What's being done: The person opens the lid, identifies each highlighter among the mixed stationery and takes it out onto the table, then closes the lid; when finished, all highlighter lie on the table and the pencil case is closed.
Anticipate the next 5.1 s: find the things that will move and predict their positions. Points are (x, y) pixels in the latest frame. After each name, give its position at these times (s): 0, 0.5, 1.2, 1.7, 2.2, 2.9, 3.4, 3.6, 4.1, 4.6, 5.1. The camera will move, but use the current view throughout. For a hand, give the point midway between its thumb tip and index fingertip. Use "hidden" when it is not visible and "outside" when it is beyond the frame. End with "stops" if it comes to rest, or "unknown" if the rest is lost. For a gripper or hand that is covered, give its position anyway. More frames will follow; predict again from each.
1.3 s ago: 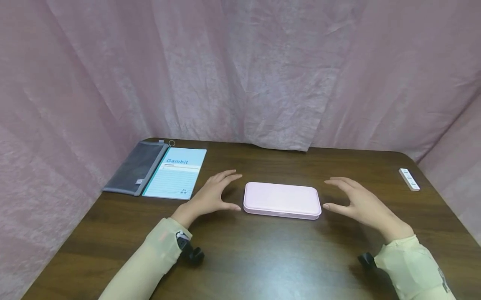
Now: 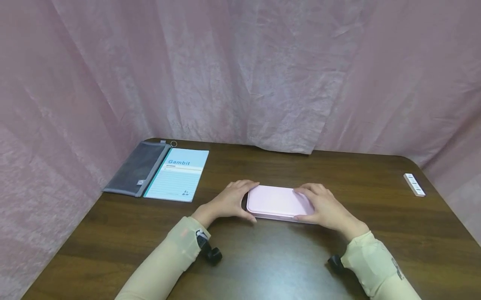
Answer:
pink pencil case: (283, 204) (283, 204) (283, 204) (284, 205) (285, 206) (286, 200) (286, 196) stops
right hand: (291, 203) (291, 203) (290, 203) (291, 201) (292, 194) (296, 174) (296, 166) (296, 165) (297, 167) (295, 172) (291, 179)

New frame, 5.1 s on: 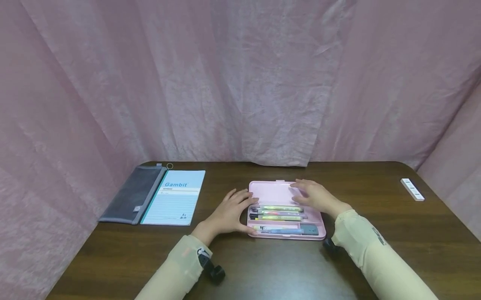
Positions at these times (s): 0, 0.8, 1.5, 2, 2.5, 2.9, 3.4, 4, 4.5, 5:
blue highlighter: (283, 232) (283, 232) (283, 232) (283, 232) (283, 232) (283, 232) (283, 232) (283, 229) (286, 223) (298, 213)
right hand: (289, 192) (295, 189) (305, 192) (309, 210) (305, 224) (299, 229) (296, 231) (296, 228) (302, 222) (313, 214)

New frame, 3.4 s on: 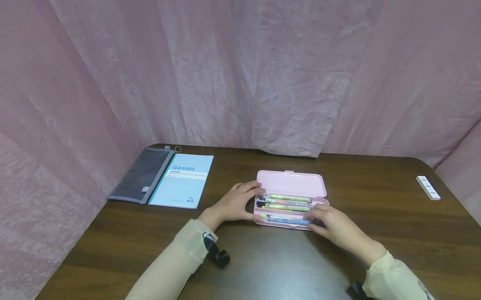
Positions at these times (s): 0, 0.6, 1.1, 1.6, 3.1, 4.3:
blue highlighter: (289, 221) (289, 220) (293, 214) (306, 205) (348, 204) (364, 207)
right hand: (303, 223) (303, 220) (310, 214) (323, 207) (367, 208) (380, 213)

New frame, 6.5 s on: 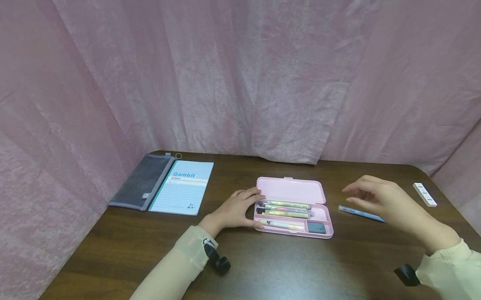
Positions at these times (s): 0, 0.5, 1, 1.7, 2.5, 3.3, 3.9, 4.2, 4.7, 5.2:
white and yellow-green highlighter: (282, 224) (282, 224) (282, 224) (282, 224) (285, 225) (287, 218) (299, 210) (311, 206) (327, 204) (344, 206)
right hand: (342, 198) (317, 208) (300, 217) (294, 225) (294, 224) (303, 219) (319, 213) (329, 209) (345, 208) (363, 211)

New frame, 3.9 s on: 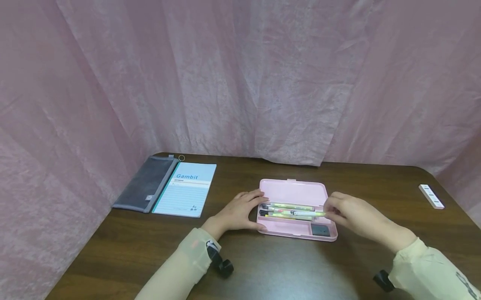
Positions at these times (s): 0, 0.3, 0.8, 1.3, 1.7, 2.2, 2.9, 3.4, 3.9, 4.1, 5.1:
white and yellow-green highlighter: (303, 213) (315, 209) (331, 207) (348, 209) (357, 214) (364, 219) (369, 222) (369, 222) (374, 223) stops
right hand: (323, 216) (333, 212) (350, 211) (368, 214) (377, 220) (382, 226) (386, 231) (386, 230) (386, 220) (380, 212) (335, 207)

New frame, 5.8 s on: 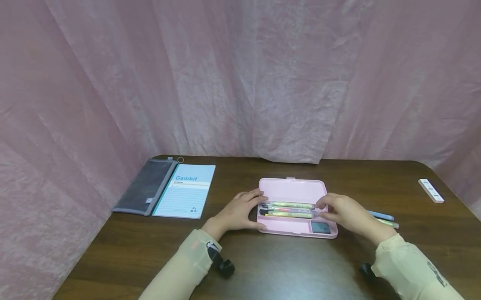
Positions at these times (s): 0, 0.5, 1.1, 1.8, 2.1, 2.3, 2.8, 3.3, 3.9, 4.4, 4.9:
pink patterned highlighter: (292, 214) (292, 214) (292, 212) (293, 208) (299, 204) (307, 204) (327, 201) (342, 201) (357, 209) (365, 218) (369, 222)
right hand: (315, 212) (312, 215) (310, 215) (315, 212) (321, 209) (327, 208) (345, 204) (362, 207) (378, 217) (384, 227) (388, 231)

